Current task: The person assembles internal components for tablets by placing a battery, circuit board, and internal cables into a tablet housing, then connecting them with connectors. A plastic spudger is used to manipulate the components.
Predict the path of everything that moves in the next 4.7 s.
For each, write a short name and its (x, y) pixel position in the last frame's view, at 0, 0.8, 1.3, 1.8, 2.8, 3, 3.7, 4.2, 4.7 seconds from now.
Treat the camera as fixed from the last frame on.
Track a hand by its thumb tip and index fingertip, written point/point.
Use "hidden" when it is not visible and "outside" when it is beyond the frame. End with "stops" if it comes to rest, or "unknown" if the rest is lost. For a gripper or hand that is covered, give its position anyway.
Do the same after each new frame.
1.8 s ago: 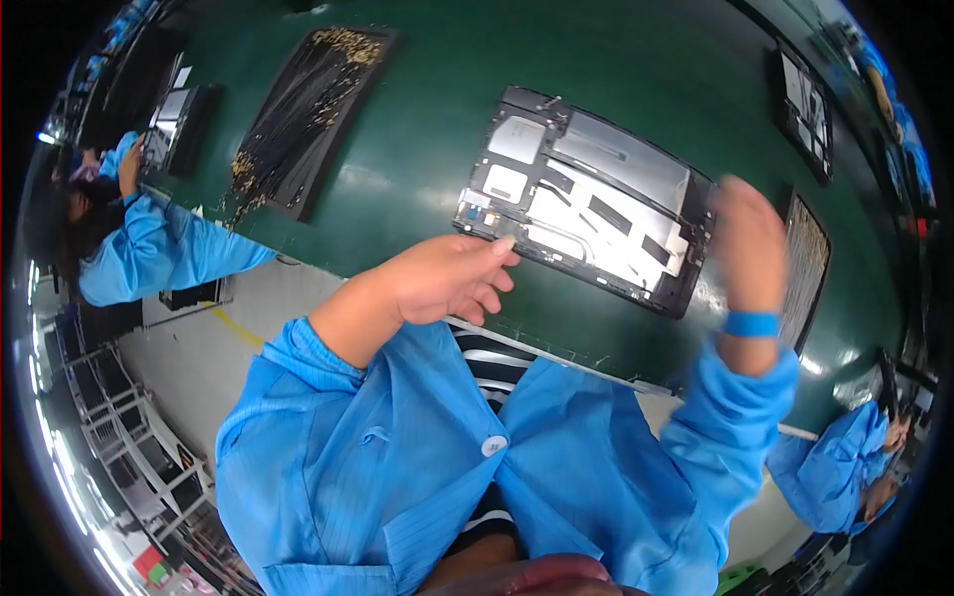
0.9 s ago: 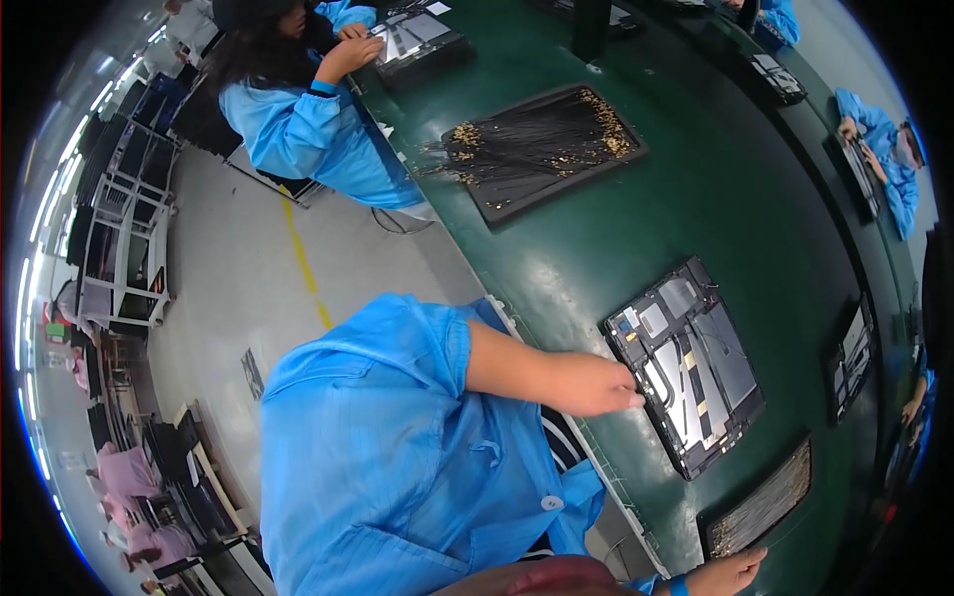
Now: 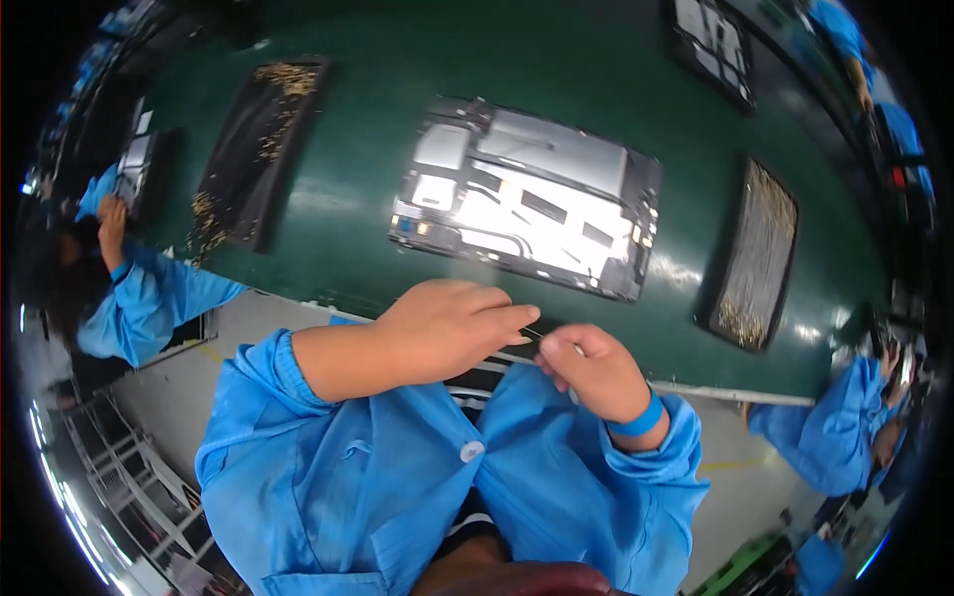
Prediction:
open tablet housing: (525, 198) (525, 198) (525, 198) (525, 198) (504, 167) (454, 70) outside stops
open tablet housing: (713, 45) (713, 45) (713, 45) (713, 45) (713, 45) (713, 45) outside outside (505, 115)
white wrapped spudger: (571, 390) (636, 302) (618, 284) (617, 298) (613, 325) (599, 207) (624, 55) (590, 65) (536, 301)
thin gray cable: (525, 331) (567, 272) (567, 272) (567, 274) hidden hidden hidden hidden hidden
left hand: (506, 340)/(527, 315) (536, 285)/(549, 273) (538, 286)/(549, 271) (535, 286)/(545, 273) (373, 126)/(366, 117) (366, 128)/(333, 114) (397, 141)/(380, 135) (395, 141)/(379, 133) (438, 165)/(466, 175)
right hand: (548, 341)/(538, 352) (697, 281)/(677, 249) (653, 278)/(666, 249) (592, 261)/(596, 251) (602, 254)/(597, 283) (582, 119)/(578, 155) (637, 27)/(620, 28) (600, 19)/(589, 31) (550, 219)/(521, 241)

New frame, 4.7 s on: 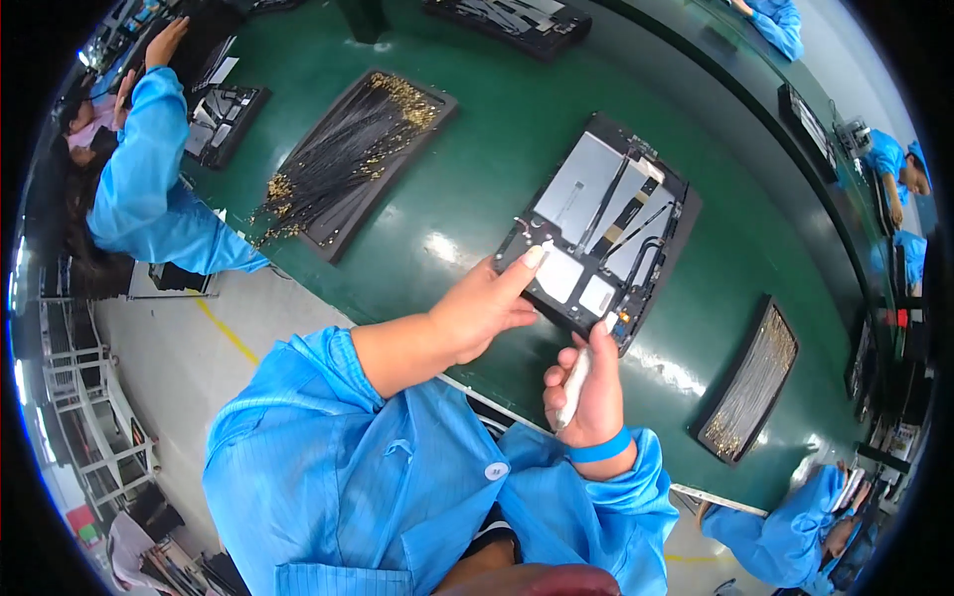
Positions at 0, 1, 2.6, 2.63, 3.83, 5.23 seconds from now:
open tablet housing: (602, 231) (605, 295) stops
white wrapped spudger: (572, 387) (542, 425) (561, 398) (558, 402) (593, 342) (614, 313)
thin black cable: hidden hidden (538, 335) (538, 341) (457, 293) hidden
left hand: (532, 252)/(544, 262) (387, 139)/(383, 143) (511, 331)/(532, 322) (513, 337)/(534, 329) (535, 332)/(546, 321) (503, 259)/(507, 266)
right hand: (605, 325)/(572, 333) (514, 387)/(498, 383) (568, 341)/(547, 336) (564, 347)/(541, 343) (633, 337)/(636, 311) (653, 287)/(644, 266)

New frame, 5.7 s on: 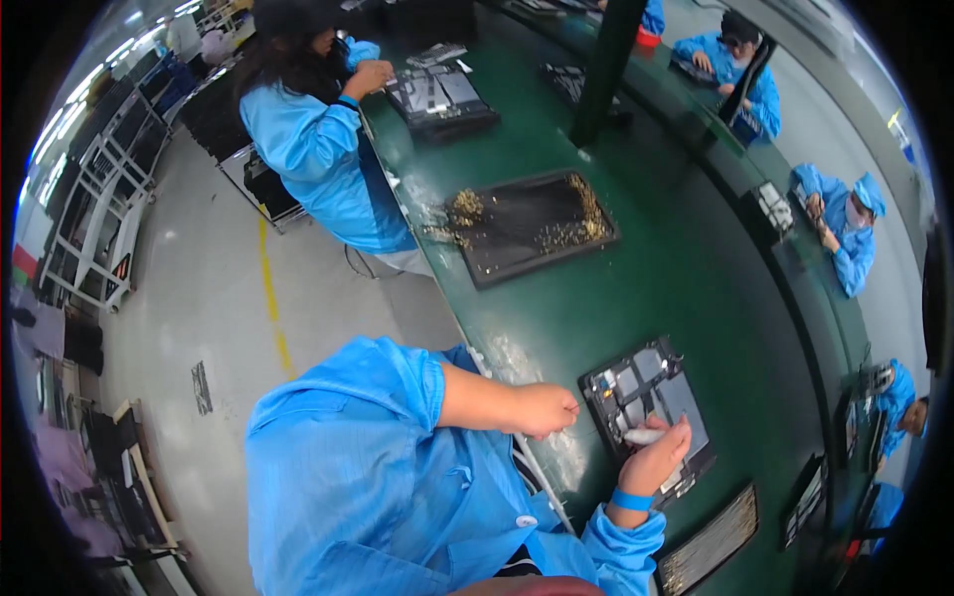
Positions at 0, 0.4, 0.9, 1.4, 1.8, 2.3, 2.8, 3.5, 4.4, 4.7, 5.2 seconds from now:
white wrapped spudger: (644, 437) (640, 423) (638, 429) (623, 435) hidden hidden hidden hidden (580, 491) (580, 502) (629, 503)
thin black cable: hidden (573, 409) (574, 413) (574, 416) (580, 429) (587, 429) (656, 391) stops
thin gray cable: hidden hidden hidden hidden hidden hidden hidden hidden (588, 391) (586, 391) (619, 363)
left hand: (575, 419)/(574, 421) (566, 430)/(562, 430) (565, 432)/(559, 432) (572, 429)/(566, 432) (575, 428)/(571, 432) (581, 428)/(571, 434) (585, 407)/(580, 427) (579, 401)/(575, 425) (583, 443)/(598, 436) (582, 457)/(587, 455) (607, 446)/(620, 441)
right hand: (684, 425)/(679, 413) (679, 414)/(674, 402) (672, 420)/(672, 407) (654, 399)/(647, 393) (623, 387)/(624, 382) (622, 395)/(622, 394) (707, 466)/(701, 467) (690, 574)/(683, 579) (591, 454)/(580, 452) (593, 467)/(583, 463) (664, 484)/(663, 472)

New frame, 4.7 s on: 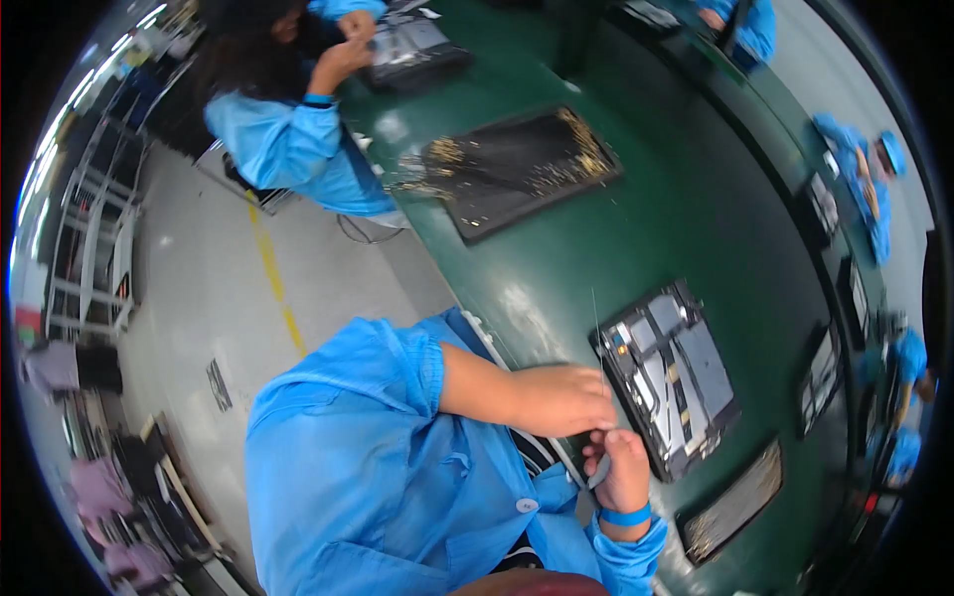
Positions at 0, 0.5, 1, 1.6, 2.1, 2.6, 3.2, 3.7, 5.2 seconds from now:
open tablet housing: (666, 378) (666, 378) (666, 378) (666, 378) (666, 378) (653, 360) (697, 317) (603, 62) (603, 62)
white wrapped spudger: (599, 471) (650, 470) (679, 461) (675, 451) (653, 478) (634, 499) (628, 432) hidden hidden
thin gray cable: (599, 350) (633, 318) (657, 356) hidden hidden hidden hidden hidden hidden
left hand: (598, 426)/(604, 422) (625, 408)/(639, 403) (639, 422)/(648, 419) (634, 420)/(647, 417) (631, 415)/(640, 410) (610, 301)/(601, 277) (663, 335)/(659, 352) (727, 236)/(700, 238) (642, 208)/(624, 187)
right hand: (611, 432)/(600, 427) (685, 449)/(685, 434) (710, 477)/(713, 455) (691, 458)/(700, 447) (692, 426)/(692, 416) (682, 459)/(675, 449) (679, 375)/(644, 378) (637, 516)/(652, 513) (649, 511)/(659, 510)

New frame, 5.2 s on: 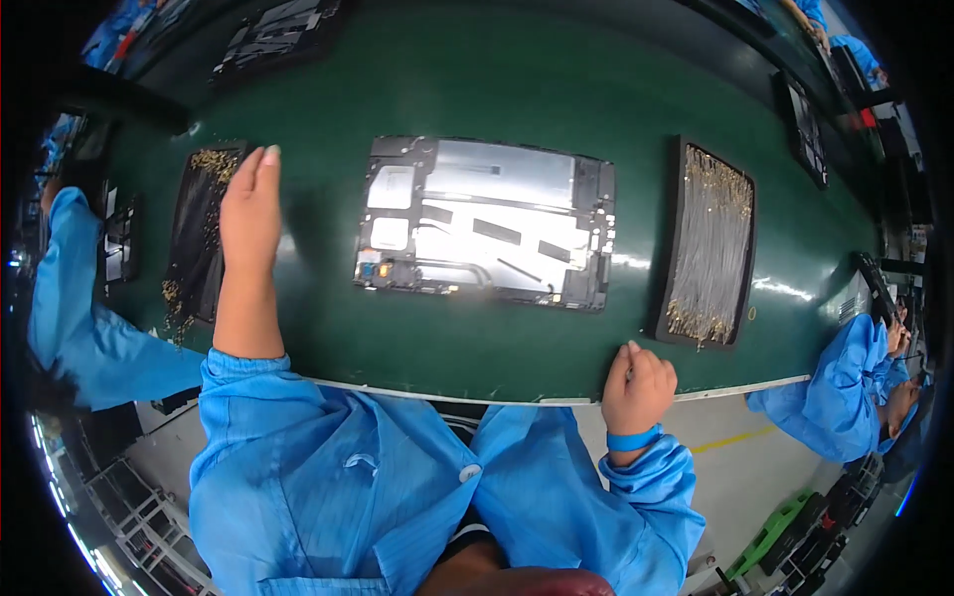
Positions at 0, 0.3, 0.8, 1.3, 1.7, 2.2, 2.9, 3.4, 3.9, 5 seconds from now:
white wrapped spudger: hidden hidden (602, 388) (478, 372) (489, 368) (479, 289) (471, 273) (496, 250) (497, 233) (504, 286)
thin black cable: hidden hidden (295, 227) (415, 315) (321, 305) (328, 295) (338, 279) (386, 272) (404, 270) (420, 320)
left hand: (272, 156)/(262, 151) (210, 216)/(204, 219) (278, 236)/(280, 224) (399, 315)/(404, 302) (422, 319)/(428, 305) (427, 299)/(430, 284) (435, 301)/(433, 288) (369, 255)/(386, 257) (400, 285)/(406, 258) (426, 350)/(435, 332)
right hand: (624, 354)/(630, 348) (620, 347)/(624, 342) (619, 332)/(624, 321) (449, 312)/(437, 308) (464, 309)/(454, 312) (515, 267)/(516, 234) (474, 240)/(475, 237) (513, 211)/(517, 187) (513, 191)/(514, 166) (512, 215)/(501, 205)

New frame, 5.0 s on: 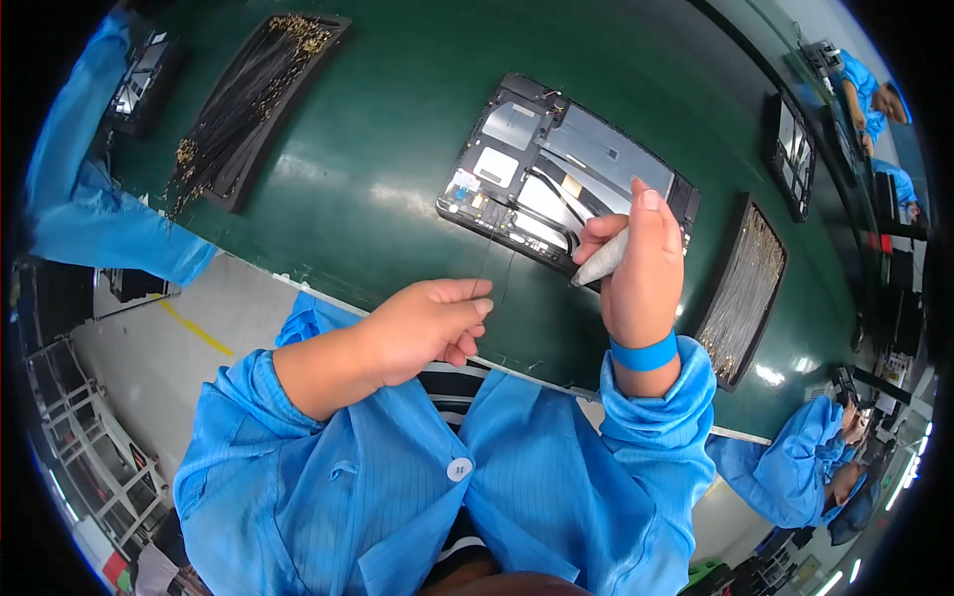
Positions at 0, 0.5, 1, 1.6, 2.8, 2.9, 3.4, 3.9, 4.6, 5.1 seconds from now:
white wrapped spudger: (601, 261) hidden hidden (677, 421) (624, 385) (614, 378) (652, 299) (644, 291) (655, 347) (632, 349)
thin black cable: (492, 268) (486, 256) (589, 151) (589, 151) (589, 151) (589, 151) (589, 151) (589, 151) (589, 151) (576, 139)
thin gray cable: hidden hidden hidden (702, 374) (567, 365) (502, 279) (502, 210) (504, 204) hidden hidden
left hand: (486, 302)/(485, 288) (481, 261)/(487, 257) (476, 235)/(487, 251) (470, 239)/(485, 251) (552, 369)/(576, 354) (568, 320)/(588, 311) (577, 277)/(588, 269) (580, 280)/(586, 272) (428, 144)/(416, 120) (433, 129)/(437, 133)
right hand: (642, 200)/(619, 188) (499, 190)/(504, 182) (715, 364)/(710, 368) (721, 391)/(696, 385) (586, 371)/(570, 371) (620, 326)/(600, 320) (703, 301)/(697, 269) (673, 284)/(670, 267) (695, 299)/(684, 285) (654, 273)/(616, 278)

